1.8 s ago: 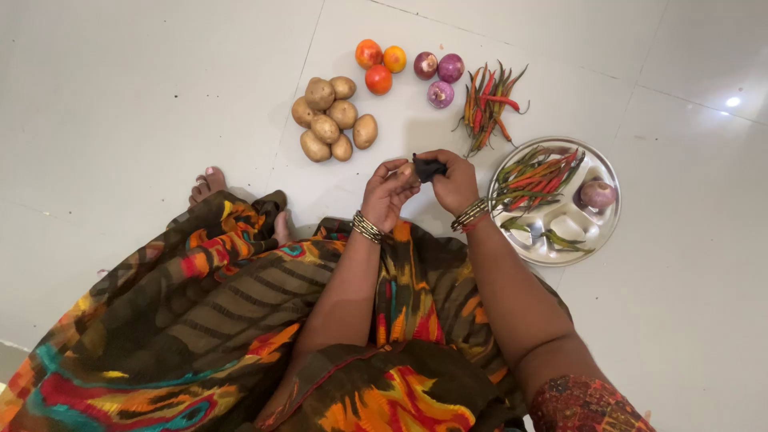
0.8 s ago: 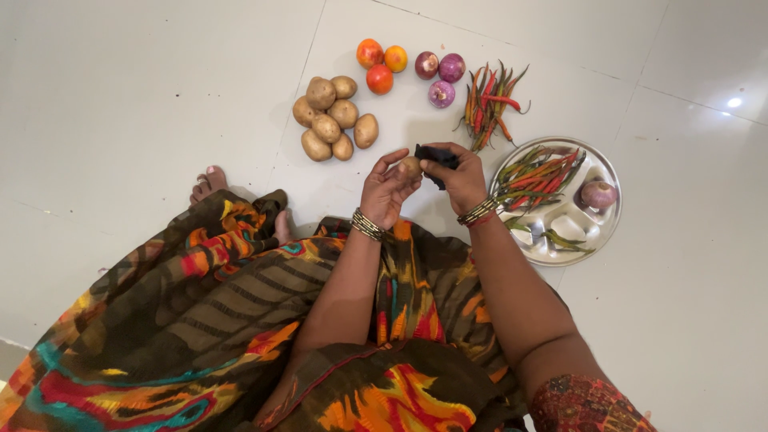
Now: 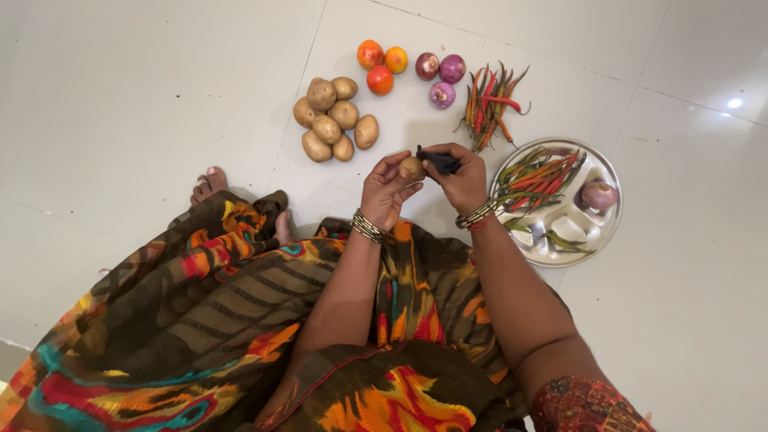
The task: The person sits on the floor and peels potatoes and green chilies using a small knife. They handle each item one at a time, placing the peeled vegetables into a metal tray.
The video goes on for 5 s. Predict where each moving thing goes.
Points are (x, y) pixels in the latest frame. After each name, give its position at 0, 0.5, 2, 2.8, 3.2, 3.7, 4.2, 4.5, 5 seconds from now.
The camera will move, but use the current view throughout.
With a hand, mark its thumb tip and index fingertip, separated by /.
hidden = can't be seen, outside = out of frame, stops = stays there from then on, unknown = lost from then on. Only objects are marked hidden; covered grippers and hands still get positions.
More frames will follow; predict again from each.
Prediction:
left hand: (407, 170)/(408, 154) (418, 178)/(405, 149) (428, 187)/(418, 157) (428, 179)/(415, 148) (426, 179)/(412, 152) (425, 178)/(413, 154) (426, 177)/(404, 157) (427, 181)/(406, 160) (420, 178)/(406, 146)

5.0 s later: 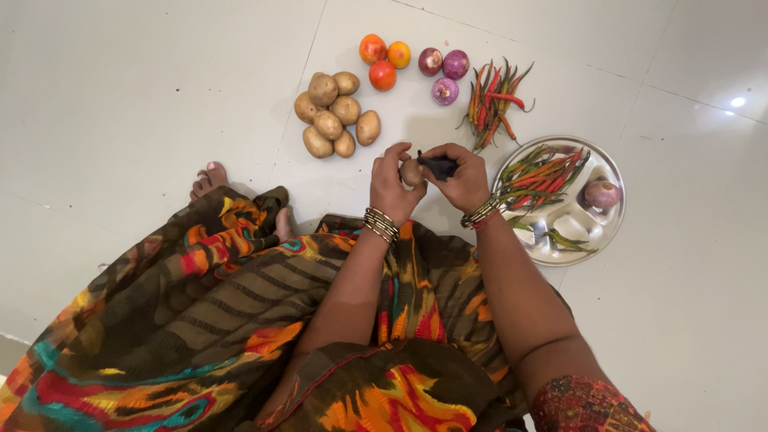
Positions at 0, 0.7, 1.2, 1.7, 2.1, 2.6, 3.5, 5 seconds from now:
left hand: (423, 177)/(409, 145) (421, 188)/(423, 151) (430, 175)/(410, 155) (423, 168)/(405, 149) (410, 160)/(407, 150) (400, 155)/(403, 148) stops

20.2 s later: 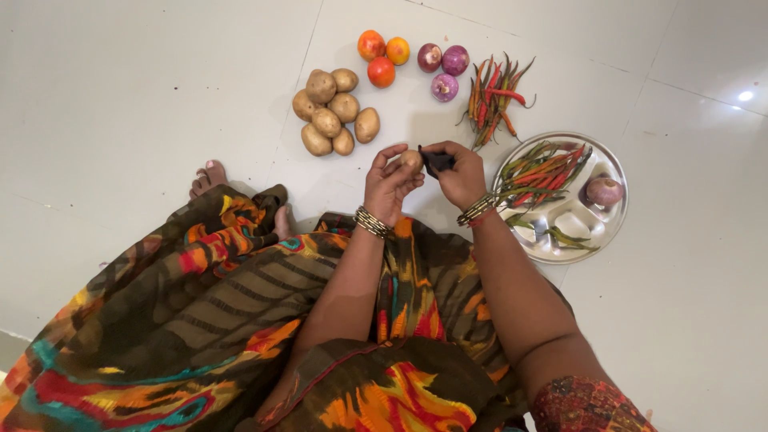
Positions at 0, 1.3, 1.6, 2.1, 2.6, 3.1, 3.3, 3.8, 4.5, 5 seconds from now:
small brown potato: (412, 161) (353, 125) (352, 123) (352, 139) stops
black peeler: (437, 162) (434, 164) (434, 163) (444, 160) (535, 176) (501, 186) (502, 183) (527, 175) (409, 189) (444, 167)
left hand: (410, 164)/(405, 147) (374, 144)/(350, 133) (379, 145)/(360, 134) (383, 148)/(374, 141) (385, 154)/(379, 149) (405, 166)/(398, 159) (419, 177)/(410, 173) (431, 205)/(422, 204) (399, 155)/(408, 154) (401, 164)/(403, 152)
right hand: (436, 166)/(425, 150) (427, 167)/(423, 156) (428, 166)/(423, 154) (427, 161)/(430, 152) (532, 158)/(537, 161) (504, 194)/(505, 169) (507, 192)/(503, 179) (522, 173)/(528, 157) (412, 191)/(398, 170) (441, 153)/(444, 146)

